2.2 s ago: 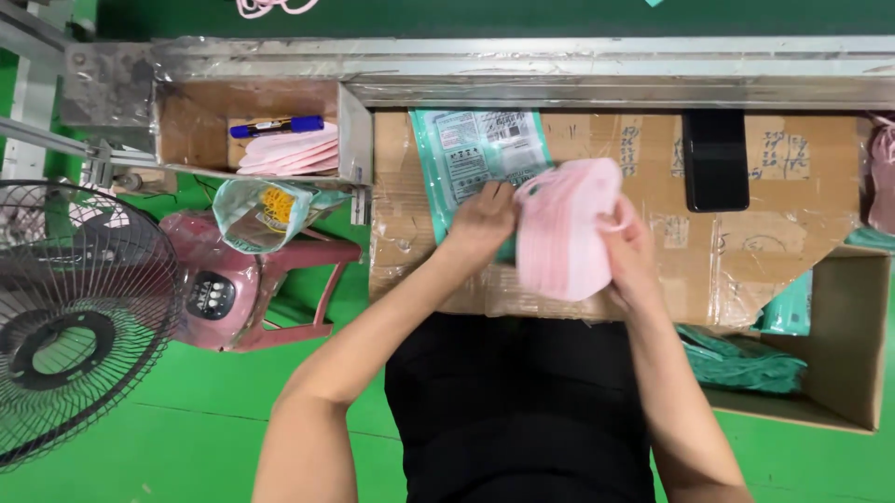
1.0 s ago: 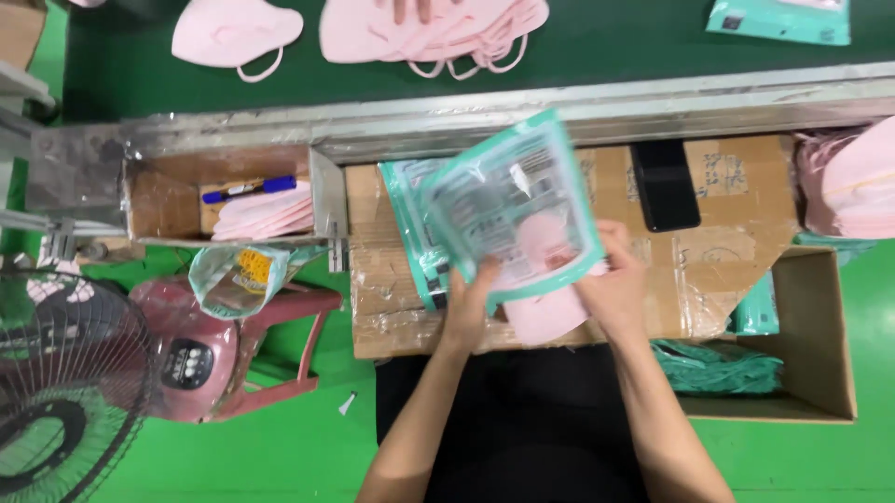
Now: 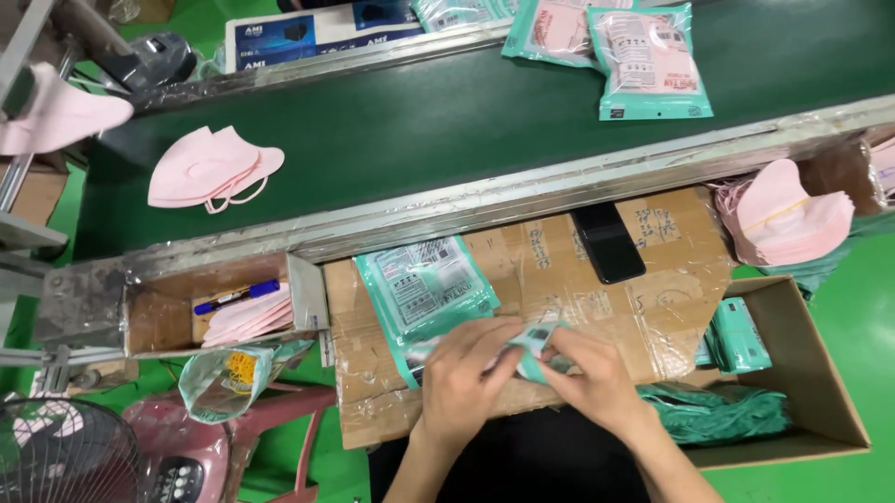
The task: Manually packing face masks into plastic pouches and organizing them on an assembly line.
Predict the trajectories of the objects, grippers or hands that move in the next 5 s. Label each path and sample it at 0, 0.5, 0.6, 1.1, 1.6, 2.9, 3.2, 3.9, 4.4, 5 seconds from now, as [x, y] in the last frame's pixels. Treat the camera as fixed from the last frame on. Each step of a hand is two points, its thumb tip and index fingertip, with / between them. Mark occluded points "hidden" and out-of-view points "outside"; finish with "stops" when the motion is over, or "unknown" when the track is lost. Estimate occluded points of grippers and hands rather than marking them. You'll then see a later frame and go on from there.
stack of pink face masks: [515, 355] [541, 374] [544, 372] [533, 373] [530, 379] hidden hidden hidden hidden hidden
teal plastic pouch: [515, 349] [541, 370] [543, 366] [533, 366] [526, 368] hidden hidden hidden hidden hidden
stack of pink face masks: [213, 168] [213, 168] [213, 168] [213, 168] [213, 168] [213, 168] [213, 168] [332, 115] [633, 322] [597, 341]
left hand: [520, 351]/[515, 326] [479, 347]/[481, 339] [488, 349]/[490, 343] [506, 352]/[504, 346] [515, 352]/[507, 342] [366, 242]/[359, 203] [383, 244]/[388, 207] [368, 144]/[364, 110] [593, 360]/[567, 276] [570, 366]/[549, 284]
right hand: [540, 365]/[548, 347] [591, 315]/[594, 317] [589, 310]/[591, 312] [548, 341]/[558, 345] [537, 355]/[532, 343] [553, 311]/[546, 306] [547, 313]/[540, 307] [551, 311]/[544, 305] [615, 321]/[614, 309] [575, 363]/[611, 287]

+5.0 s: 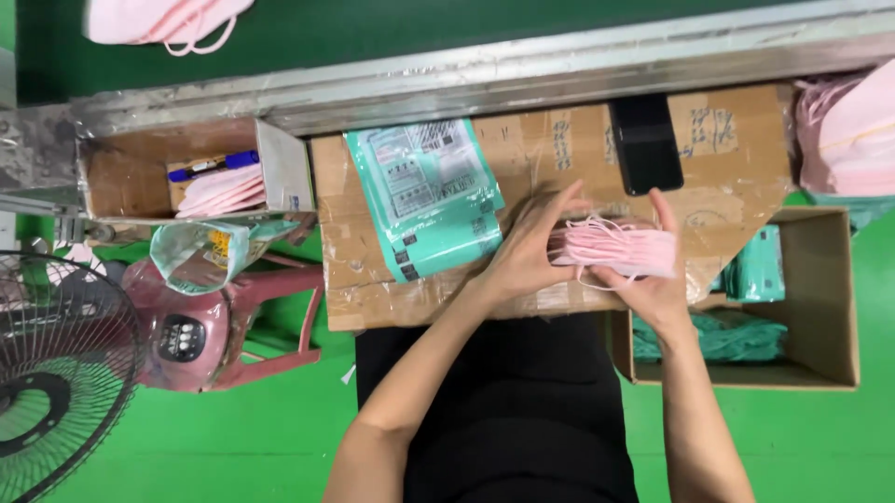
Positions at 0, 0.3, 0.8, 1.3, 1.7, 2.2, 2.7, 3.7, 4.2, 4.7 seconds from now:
stack of pink face masks: [615, 249] [587, 207] [588, 236] [597, 246] [583, 230] [580, 230] [608, 243] [522, 211] [523, 242] [545, 220]
teal plastic pouch: [424, 182] [424, 182] [424, 182] [424, 182] [424, 182] [424, 182] [424, 182] [413, 171] [430, 172] [487, 171]
left hand: [581, 273]/[576, 178] [583, 235]/[572, 208] [578, 254]/[575, 235] [548, 238]/[558, 248] [517, 217]/[530, 228] [517, 218]/[528, 230] [560, 245]/[571, 208] [455, 210]/[457, 197] [461, 212]/[462, 199] [497, 245]/[495, 216]
right hand: [587, 271]/[650, 191] [619, 244]/[668, 203] [625, 236]/[619, 244] [664, 230]/[642, 212] [696, 231]/[671, 211] [688, 230]/[664, 211] [623, 240]/[667, 191] [540, 196]/[531, 184] [507, 227]/[520, 218] [535, 209]/[552, 194]

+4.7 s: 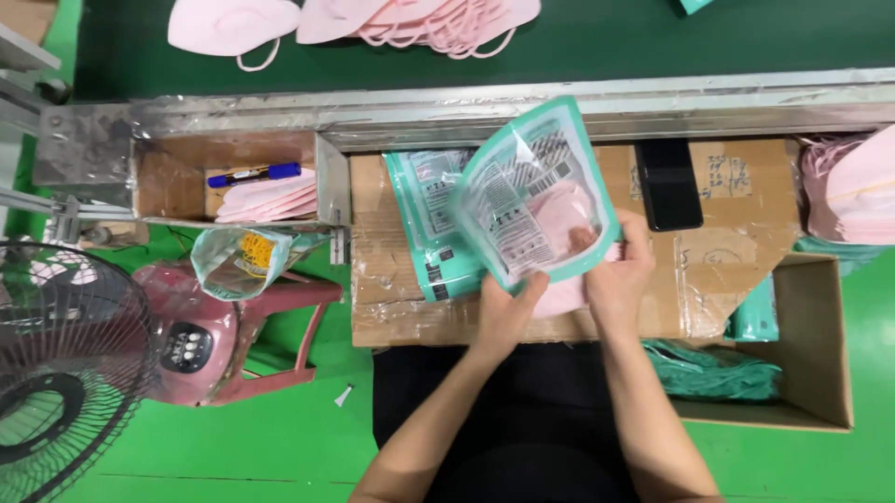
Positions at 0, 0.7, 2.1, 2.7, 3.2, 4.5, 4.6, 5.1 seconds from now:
stack of pink face masks: [562, 249] [543, 208] [577, 368] [567, 392] [566, 378] hidden hidden hidden
teal plastic pouch: [534, 193] [554, 206] [584, 361] [570, 395] [563, 381] hidden hidden hidden
left hand: [533, 266]/[529, 237] [608, 352]/[614, 333] [542, 329]/[540, 326] [542, 368]/[545, 368] [553, 348]/[558, 348] [557, 308]/[556, 253] [541, 297]/[535, 241] [447, 65]/outside
right hand: [571, 233]/[588, 220] [599, 254]/[598, 237] [613, 310]/[611, 314] [589, 384]/[607, 375] [587, 363]/[603, 356] [637, 240]/[622, 230] [593, 254]/[583, 243] [580, 244]/[573, 236]

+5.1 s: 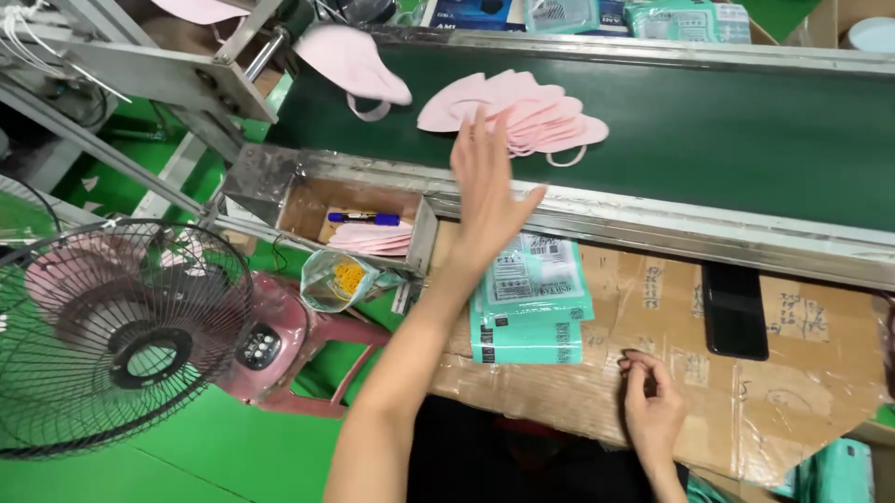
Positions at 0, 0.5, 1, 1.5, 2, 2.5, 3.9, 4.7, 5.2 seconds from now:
stack of pink face masks: [512, 115] [640, 236] [669, 363] [669, 377] [602, 336] [554, 348] hidden [587, 409] [630, 428]
teal plastic pouch: [531, 279] [531, 279] [531, 279] [531, 279] [512, 278] [526, 275] [584, 378] [590, 401] [579, 404]
left hand: [544, 190]/[499, 114] [681, 280]/[711, 250] [655, 421]/[639, 321] [647, 405]/[639, 335] [520, 318]/[527, 305] [532, 300]/[533, 298] [598, 379]/[604, 355] [562, 362]/[558, 355] [584, 395]/[581, 386]
right hand: [635, 364]/[629, 355] [719, 358]/[784, 315] [663, 400]/[689, 359] [654, 406]/[717, 354] [644, 334]/[638, 320] [586, 344]/[597, 338] [622, 403]/[633, 382] [637, 381]/[638, 378] [611, 406]/[618, 395]

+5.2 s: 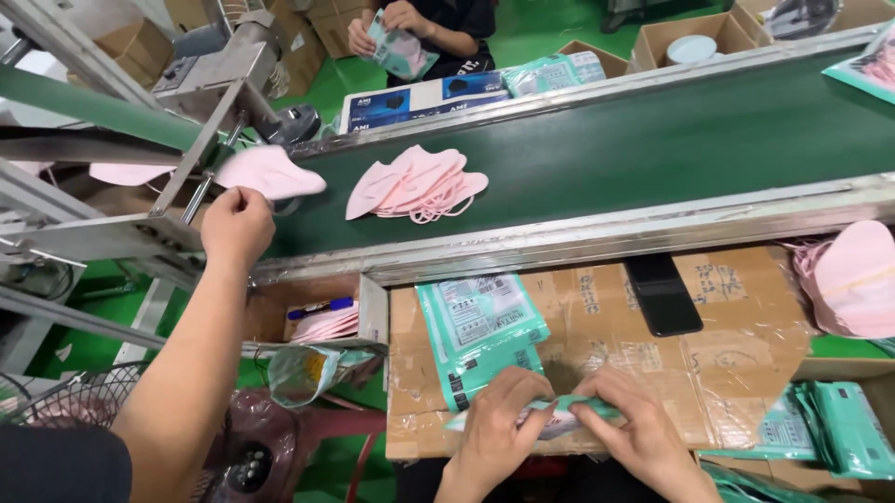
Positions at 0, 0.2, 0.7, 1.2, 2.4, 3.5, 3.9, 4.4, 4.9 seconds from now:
teal plastic pouch: [543, 415] [560, 418] [561, 415] hidden hidden hidden hidden hidden hidden
stack of pink face masks: [415, 184] [415, 184] [415, 184] [426, 193] [602, 368] [561, 366] [537, 334] [465, 359] [456, 367]
teal plastic pouch: [480, 321] [480, 321] [480, 321] [480, 321] [480, 321] [480, 321] [470, 316] [484, 316] [510, 308]
left hand: [549, 406]/[544, 398] [566, 413]/[560, 401] [546, 383]/[543, 373] [480, 216]/[445, 162] [617, 415]/[578, 332] [590, 397]/[561, 345] [492, 345]/[492, 336] [492, 350]/[492, 335] [483, 369]/[458, 349]
right hand: [580, 410]/[583, 397] [585, 415]/[589, 405] [601, 410]/[596, 396] unknown

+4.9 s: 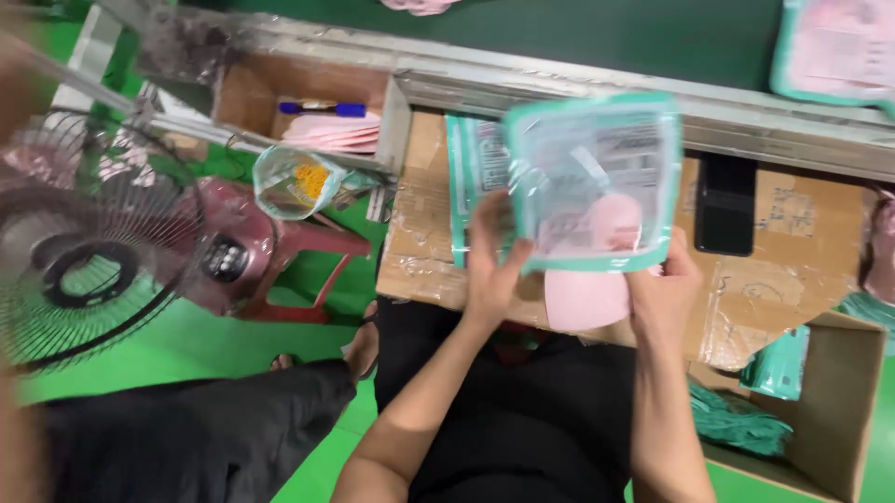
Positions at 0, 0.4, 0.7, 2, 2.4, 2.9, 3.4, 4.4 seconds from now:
stack of pink face masks: [590, 268] [575, 234] [622, 203] [577, 315] [579, 312] hidden hidden hidden
teal plastic pouch: [593, 184] [520, 171] [615, 197] [590, 308] [590, 303] hidden hidden hidden
teal pouch filled with masks: [839, 50] [839, 50] [839, 50] [839, 50] [839, 50] outside outside hidden
pile of empty teal pouches: [478, 182] [478, 182] [478, 182] [478, 182] [478, 182] [478, 182] [478, 182] [517, 197]
left hand: [540, 249]/[515, 217] [556, 246]/[551, 229] [618, 306]/[617, 271] [513, 262]/[514, 257] [557, 271]/[560, 261] [542, 273]/[550, 255] [532, 268]/[542, 254] [458, 207]/[450, 179]
right hand: [618, 251]/[628, 240] [606, 271]/[601, 247] [629, 252]/[622, 237] [658, 304]/[653, 299] [619, 325]/[625, 302] outside outside [584, 186]/[589, 165]

